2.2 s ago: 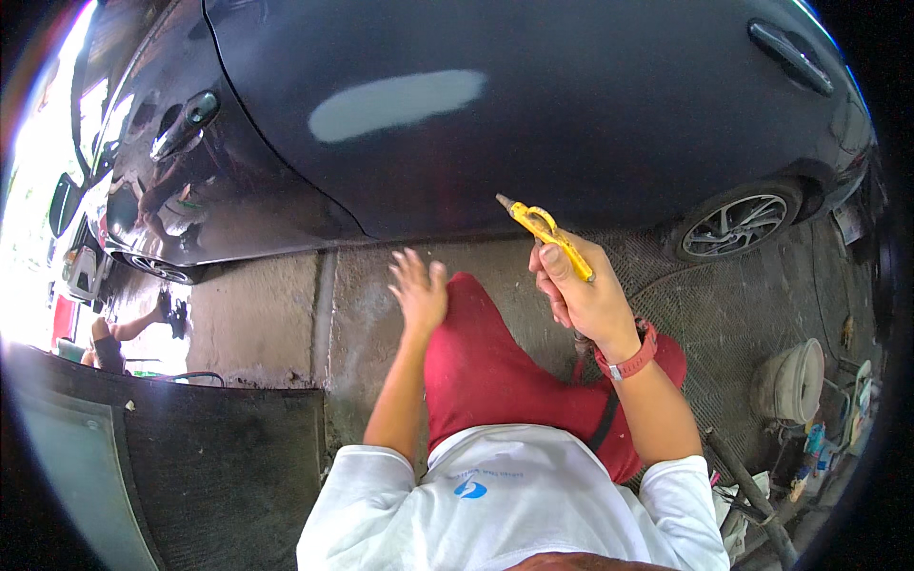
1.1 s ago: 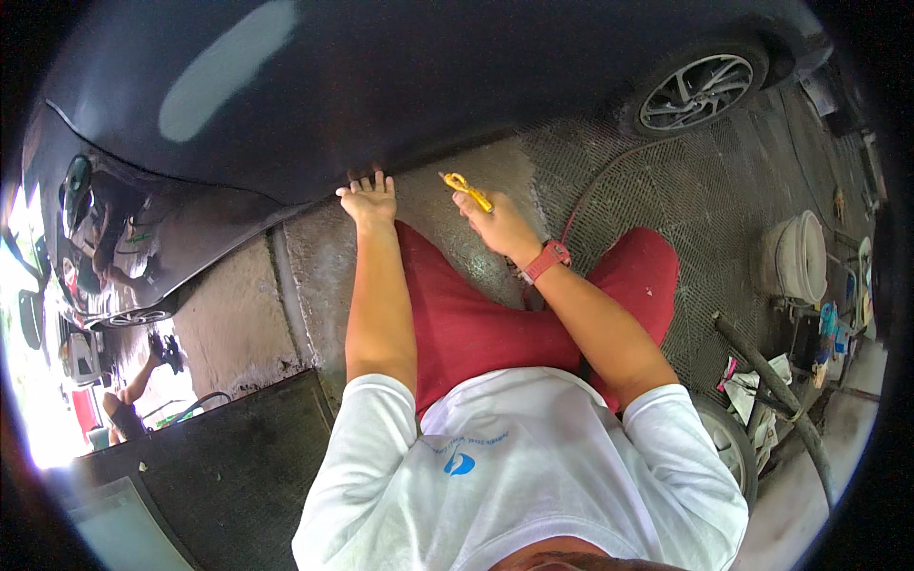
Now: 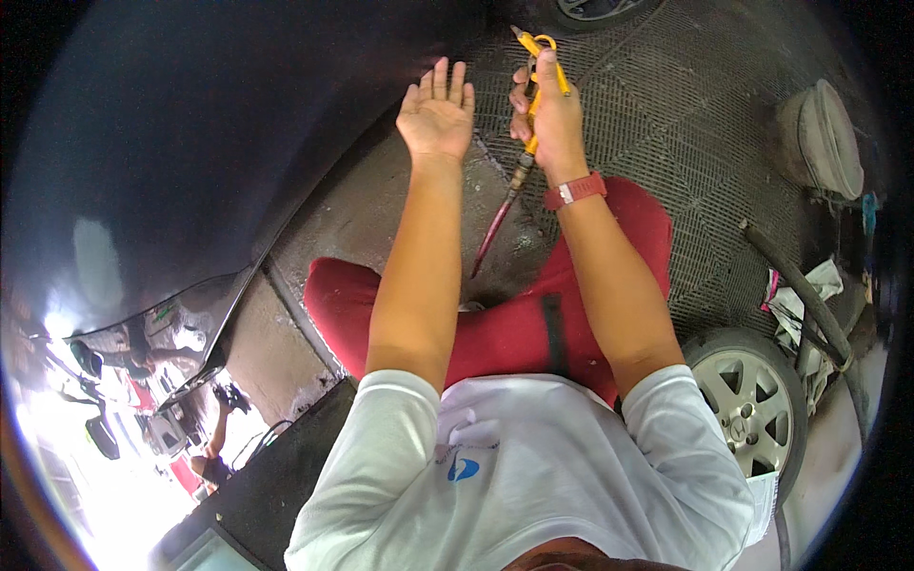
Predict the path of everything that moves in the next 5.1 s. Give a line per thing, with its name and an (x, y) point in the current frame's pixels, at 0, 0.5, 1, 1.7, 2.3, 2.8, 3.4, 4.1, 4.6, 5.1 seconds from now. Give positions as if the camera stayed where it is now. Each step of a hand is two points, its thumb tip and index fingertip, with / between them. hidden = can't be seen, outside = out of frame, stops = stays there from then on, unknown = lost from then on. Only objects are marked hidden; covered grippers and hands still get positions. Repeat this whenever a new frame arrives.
yellow air blow gun with red hose: (544, 71) (431, 139) (402, 204) (253, 298) (251, 294) (254, 297) (356, 175) (490, 119) (463, 133) (549, 122)
left hand: (409, 89)/(428, 68) (331, 179)/(339, 155) (269, 249)/(286, 228) (226, 247)/(205, 266) (244, 271)/(260, 233) (269, 247)/(287, 218) (403, 320)/(360, 302) (383, 235)/(366, 217) (355, 161)/(351, 153) (432, 70)/(443, 57)
right hand: (548, 52)/(514, 81) (418, 137)/(430, 172) (390, 215)/(414, 231) (247, 316)/(284, 307) (243, 309)/(282, 299) (247, 321)/(279, 305) (327, 198)/(366, 204) (471, 111)/(473, 141) (450, 126)/(453, 163) (547, 116)/(519, 150)

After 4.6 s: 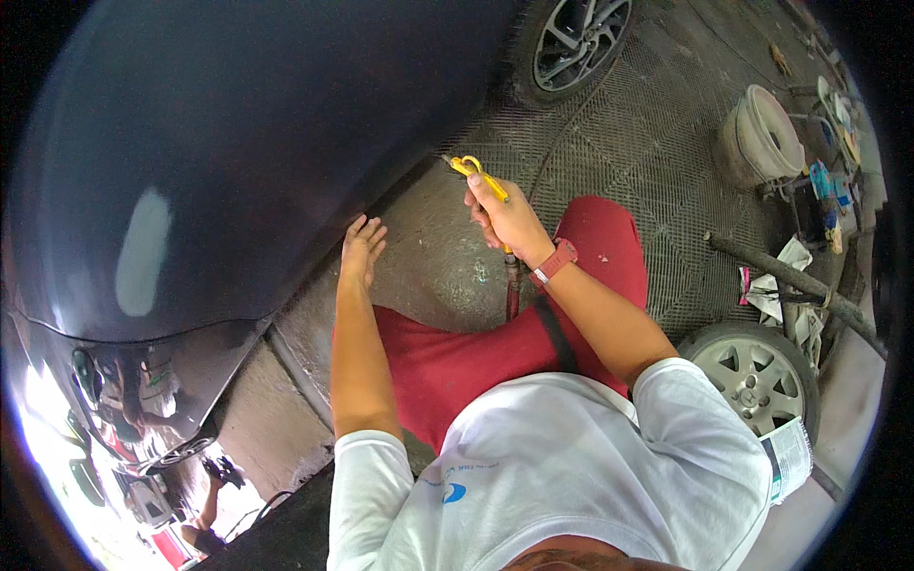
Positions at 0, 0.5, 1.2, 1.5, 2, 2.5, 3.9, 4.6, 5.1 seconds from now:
yellow air blow gun with red hose: (481, 180) (545, 165) (530, 157) (526, 171) (516, 177) (496, 189) (598, 73) hidden hidden
left hand: (373, 220)/(365, 214) (443, 138)/(449, 128) (451, 132)/(469, 90) (451, 115)/(487, 78) (416, 215)/(433, 175) (414, 189)/(434, 140) (479, 140)/(509, 90) (470, 289)/(451, 267) (470, 284)/(456, 267)
right hand: (474, 173)/(472, 206) (545, 159)/(524, 189) (532, 155)/(516, 186) (522, 168)/(511, 198) (511, 177)/(503, 206) (494, 193)/(492, 219) (615, 62)/(567, 93) unknown

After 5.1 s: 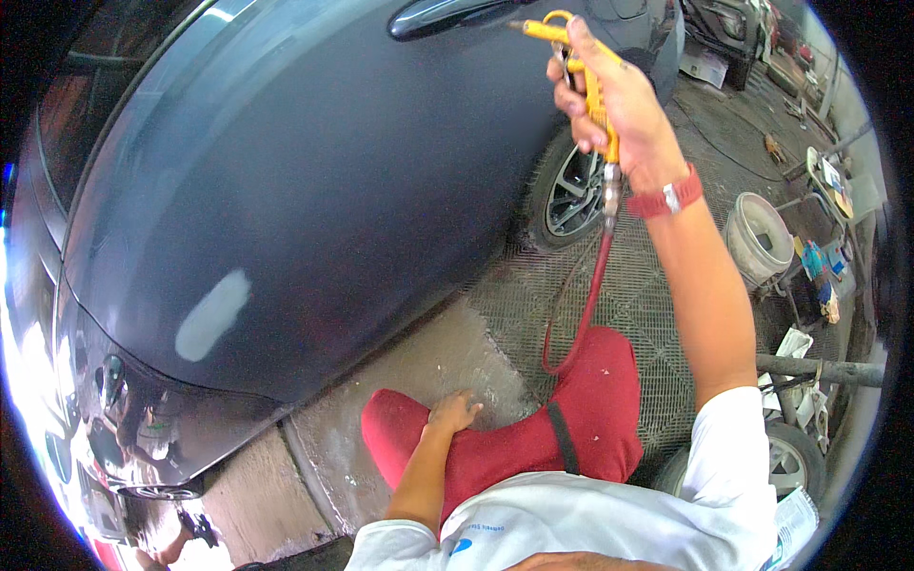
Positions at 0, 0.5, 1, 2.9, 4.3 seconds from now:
yellow air blow gun with red hose: (583, 64) (558, 173) (513, 258) (405, 381) (355, 410)
left hand: (481, 406)/(470, 392) (483, 405)/(471, 388) (465, 366)/(456, 346) (287, 414)/(278, 409) (253, 383)/(250, 396)
right hand: (578, 24)/(556, 78) (560, 160)/(545, 199) (516, 249)/(506, 283) (394, 391)/(420, 398) (348, 433)/(369, 422)

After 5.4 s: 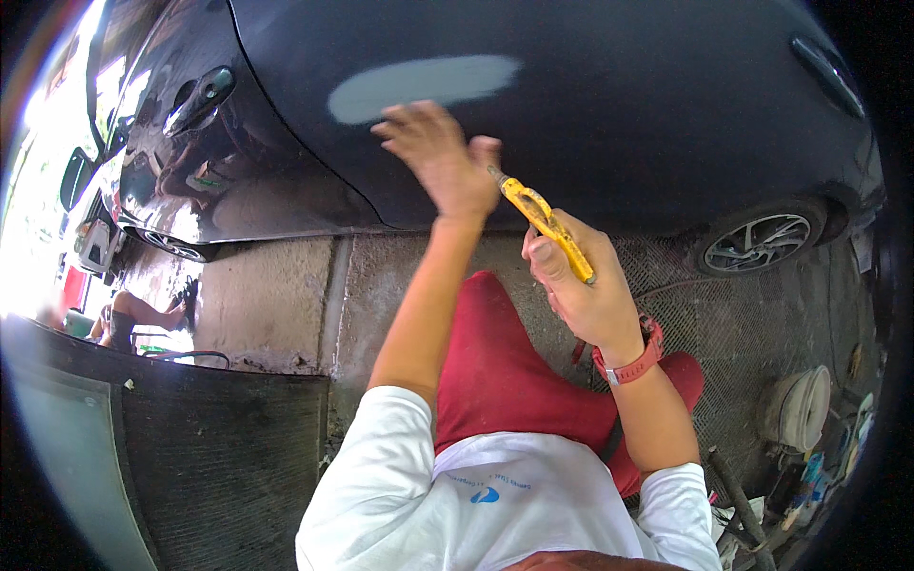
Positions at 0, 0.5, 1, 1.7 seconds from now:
yellow air blow gun with red hose: (544, 224) (532, 220) (526, 208) (582, 266)
left hand: (490, 129)/(421, 98) (582, 162)/(567, 94) outside (448, 241)/(424, 244)
right hand: (527, 242)/(545, 267) (517, 237)/(524, 253) (501, 234)/(519, 244) (564, 281)/(564, 285)

